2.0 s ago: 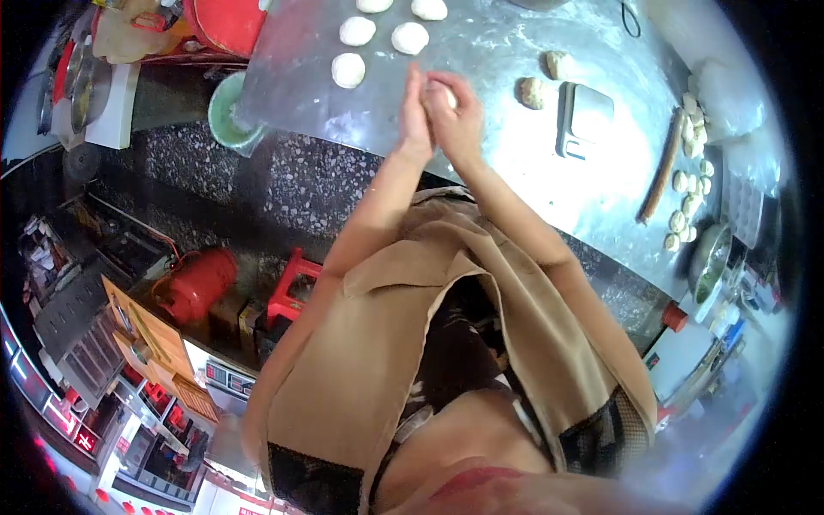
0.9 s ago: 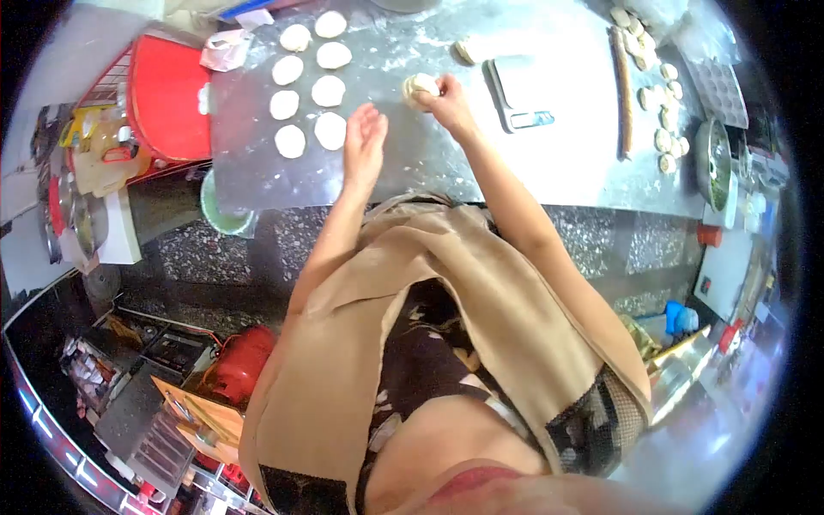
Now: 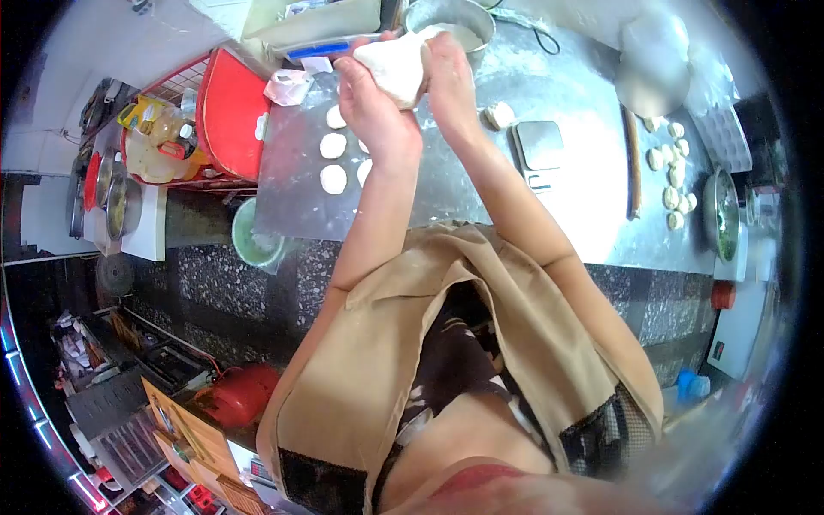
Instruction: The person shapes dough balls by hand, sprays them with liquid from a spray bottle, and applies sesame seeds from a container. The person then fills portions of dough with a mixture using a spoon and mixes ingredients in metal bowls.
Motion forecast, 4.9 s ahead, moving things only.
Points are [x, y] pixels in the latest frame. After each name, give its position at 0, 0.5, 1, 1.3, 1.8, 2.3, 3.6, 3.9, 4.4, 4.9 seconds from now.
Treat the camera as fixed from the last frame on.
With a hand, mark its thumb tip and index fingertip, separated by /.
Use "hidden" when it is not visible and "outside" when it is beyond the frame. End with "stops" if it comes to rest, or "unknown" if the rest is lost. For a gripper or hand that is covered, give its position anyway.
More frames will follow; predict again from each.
white dough ball: [394, 67] [441, 84] [450, 90] [435, 91] [452, 73] [414, 66] [300, 271] [332, 260] [369, 233] [389, 170]
left hand: [334, 62]/[360, 38] [428, 67]/[425, 63] [416, 61]/[429, 84] [387, 58]/[421, 62] [461, 73]/[421, 27] [401, 61]/[389, 29] [310, 270]/[263, 230] [382, 270]/[303, 214] [399, 225]/[335, 174] [404, 167]/[385, 169]
right hand: [440, 35]/[416, 43] [470, 59]/[431, 54] [488, 61]/[454, 69] [477, 64]/[445, 72] [475, 52]/[439, 47] [420, 69]/[402, 43] [334, 262]/[299, 229] [354, 249]/[337, 234] [378, 228]/[358, 220] [397, 129]/[353, 142]

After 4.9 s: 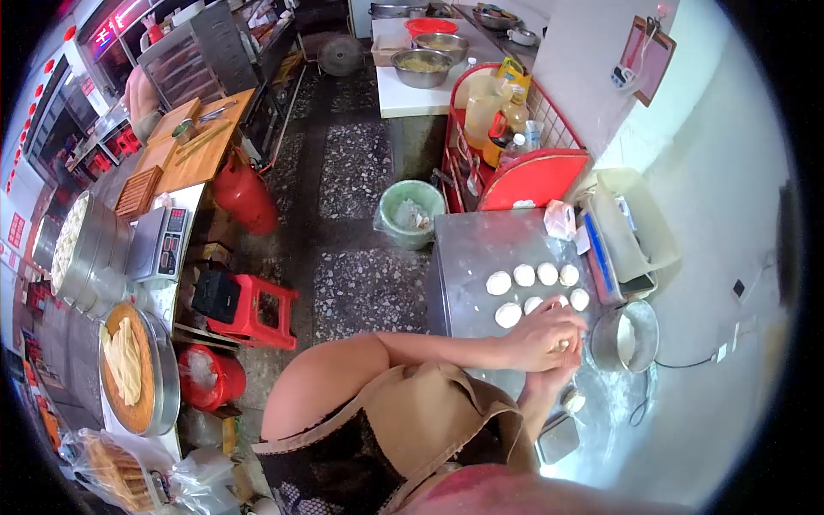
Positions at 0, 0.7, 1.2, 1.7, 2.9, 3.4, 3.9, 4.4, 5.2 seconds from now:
white dough ball: [561, 342] [597, 303] [604, 319] [597, 338] hidden [487, 317] stops
white dough ball: [573, 400] [573, 400] [573, 400] [573, 400] [573, 400] [573, 400] [576, 363] [634, 372] [626, 362]
left hand: [575, 354]/[572, 343] [611, 304]/[627, 287] [626, 317]/[634, 285] [621, 330]/[634, 306] [428, 271]/[424, 265] [479, 286]/[481, 279] [546, 341]/[551, 333] [647, 339]/[649, 360] [628, 347]/[644, 323]
right hand: [585, 338]/[571, 311] [639, 309]/[615, 275] [634, 342]/[632, 298] [620, 345]/[632, 311] [479, 306]/[484, 304] [560, 350]/[576, 353] [582, 361]/[586, 366] [654, 389]/[637, 374] [640, 376]/[638, 351]

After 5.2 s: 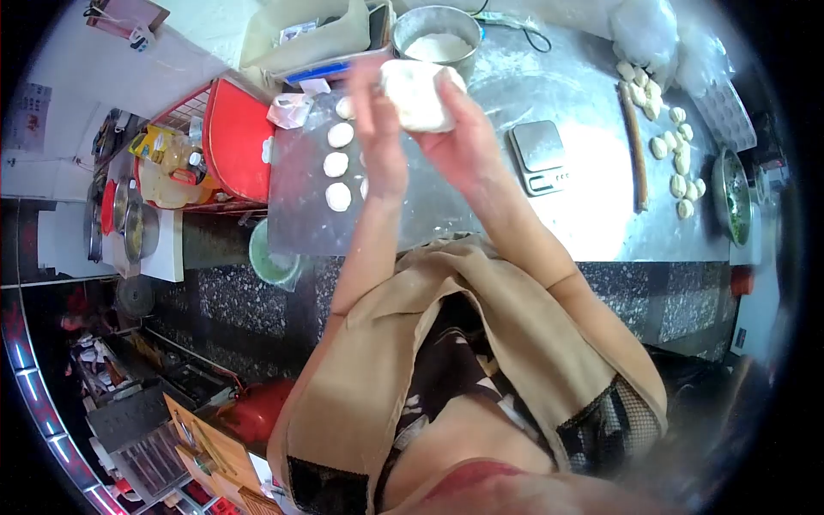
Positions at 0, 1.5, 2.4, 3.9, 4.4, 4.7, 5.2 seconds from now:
white dough ball: [420, 95] [421, 111] [419, 129] [438, 159] hidden hidden hidden
left hand: [383, 103]/[369, 59] [414, 101]/[404, 69] [385, 91]/[408, 116] [412, 139]/[383, 108] [295, 263]/[298, 256] [281, 292]/[281, 291] [345, 222]/[323, 204]
right hand: [449, 72]/[412, 69] [429, 131]/[426, 88] [453, 115]/[440, 86] [465, 121]/[415, 120] [325, 225]/[323, 223] [321, 241]/[315, 226] [370, 205]/[370, 199]

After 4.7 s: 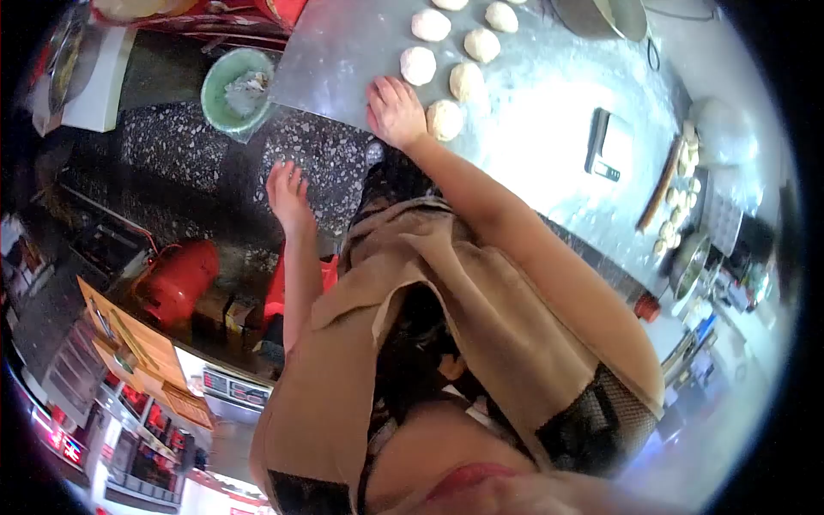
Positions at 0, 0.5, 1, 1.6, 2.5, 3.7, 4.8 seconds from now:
rectangular plastic-lined tin: hidden hidden hidden [225, 48] [367, 16] outside outside
clear plastic sesame jar: hidden hidden hidden hidden hidden [283, 62] [332, 69]
clear round jar lid: hidden hidden hidden hidden hidden [279, 55] [329, 66]
left hand: [287, 169]/[278, 162] [420, 103]/[402, 67] [269, 84]/[252, 73] [202, 91]/[201, 88] [288, 35]/[286, 21] [238, 44]/[238, 37] [228, 102]/[215, 87]
right hand: [370, 112]/[372, 89] [485, 110]/[485, 101] [279, 86]/[277, 84] [251, 34]/[250, 37] [379, 56]/[388, 54] [265, 93]/[343, 70] [311, 88]/[351, 71]

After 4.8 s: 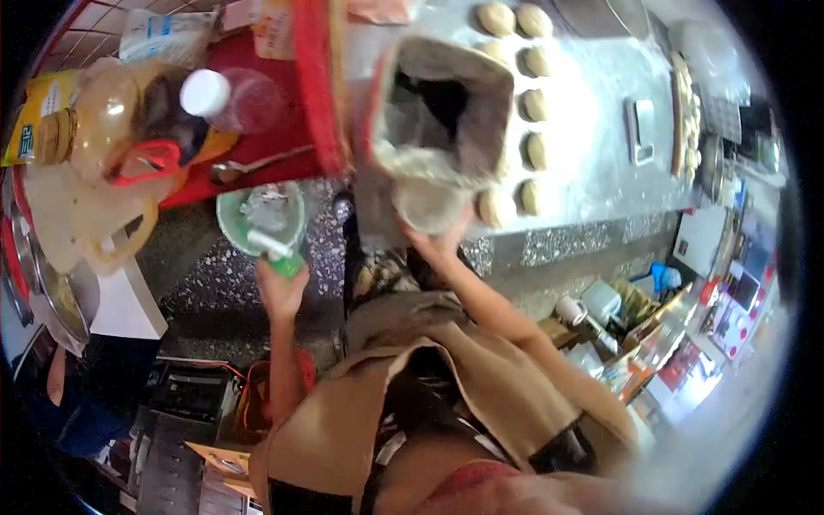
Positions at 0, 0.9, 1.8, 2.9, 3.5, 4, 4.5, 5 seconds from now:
clear plastic sesame jar: [431, 202] [412, 196] stops
clear round jar lid: [430, 202] [409, 197] stops
green spray bottle: [279, 256] [595, 289] [562, 269] [589, 207] [592, 121] [577, 110] [586, 192] [587, 254]
left hand: [307, 266]/[276, 252] [563, 302]/[564, 281] [460, 229]/[446, 237] [440, 208]/[440, 229] [436, 206]/[440, 231] [433, 206]/[438, 229] stops
right hand: [407, 223]/[442, 190] [581, 248]/[577, 236] [533, 222]/[532, 206] [569, 151]/[564, 138] [572, 60]/[563, 51] [544, 57]/[529, 38] [541, 149]/[529, 122] [548, 215]/[545, 199]

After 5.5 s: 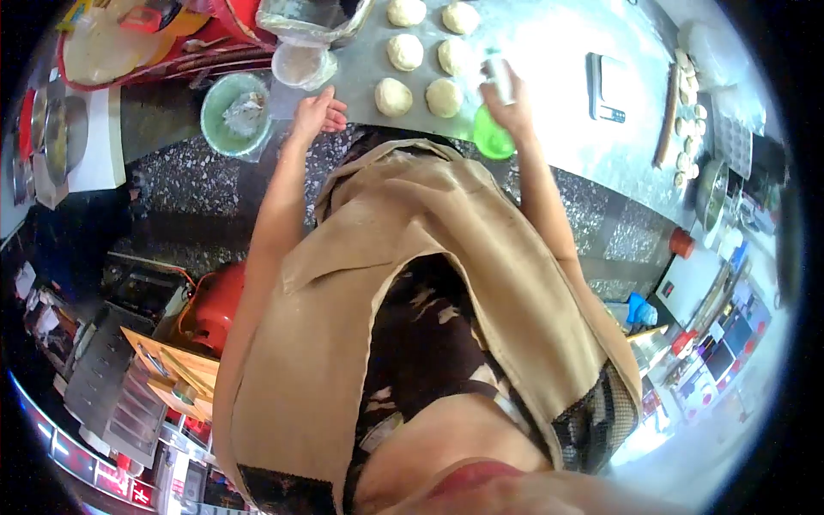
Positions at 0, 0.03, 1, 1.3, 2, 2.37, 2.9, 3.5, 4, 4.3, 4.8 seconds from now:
clear plastic sesame jar: [303, 64] [303, 64] [354, 88] [391, 101] [433, 78] [409, 70] [393, 112] [388, 112] [382, 145] [352, 128] [365, 127]
clear round jar lid: [297, 63] [297, 63] [356, 84] [398, 99] hidden hidden hidden [537, 100] stops
green spray bottle: [493, 129] [500, 117] [526, 32] stops
left hand: [331, 87]/[341, 108] [329, 88]/[341, 108] [361, 111]/[320, 70] [397, 135]/[370, 58] [413, 126]/[454, 21] [415, 107]/[393, 27] [399, 145]/[378, 80] [395, 144]/[376, 83] [388, 170]/[371, 116] [361, 154]/[330, 104] [369, 154]/[345, 100]
right hand: [483, 84]/[491, 67] [499, 73]/[507, 58] [346, 119]/[359, 54] [396, 139]/[402, 52] [540, 110]/[561, 71] [484, 76]/[479, 54] [452, 99]/[450, 89] [448, 96]/[448, 90] [384, 157]/[383, 152] [397, 96]/[395, 90] [383, 125]/[375, 118]

